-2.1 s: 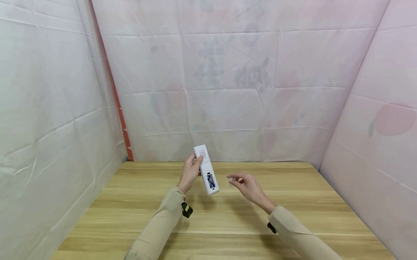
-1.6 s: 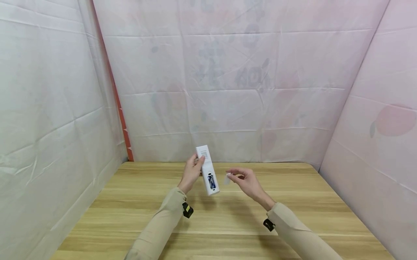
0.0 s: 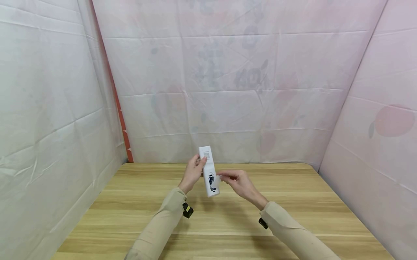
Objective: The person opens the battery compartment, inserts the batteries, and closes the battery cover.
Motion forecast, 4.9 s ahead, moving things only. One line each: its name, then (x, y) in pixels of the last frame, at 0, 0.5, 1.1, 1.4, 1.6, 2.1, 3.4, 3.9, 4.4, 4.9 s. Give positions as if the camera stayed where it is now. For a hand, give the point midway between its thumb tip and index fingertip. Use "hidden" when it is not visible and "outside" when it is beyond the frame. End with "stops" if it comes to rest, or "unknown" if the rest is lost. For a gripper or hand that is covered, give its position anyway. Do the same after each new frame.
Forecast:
left hand: (212, 157) (213, 159) (216, 160) (217, 160) (218, 160) (217, 160) (217, 160) (218, 161) stops

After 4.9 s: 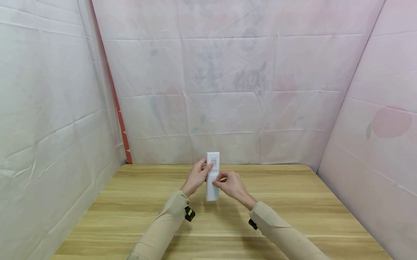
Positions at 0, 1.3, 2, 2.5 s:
right hand: (222, 185) (218, 181) (216, 176) (213, 177)

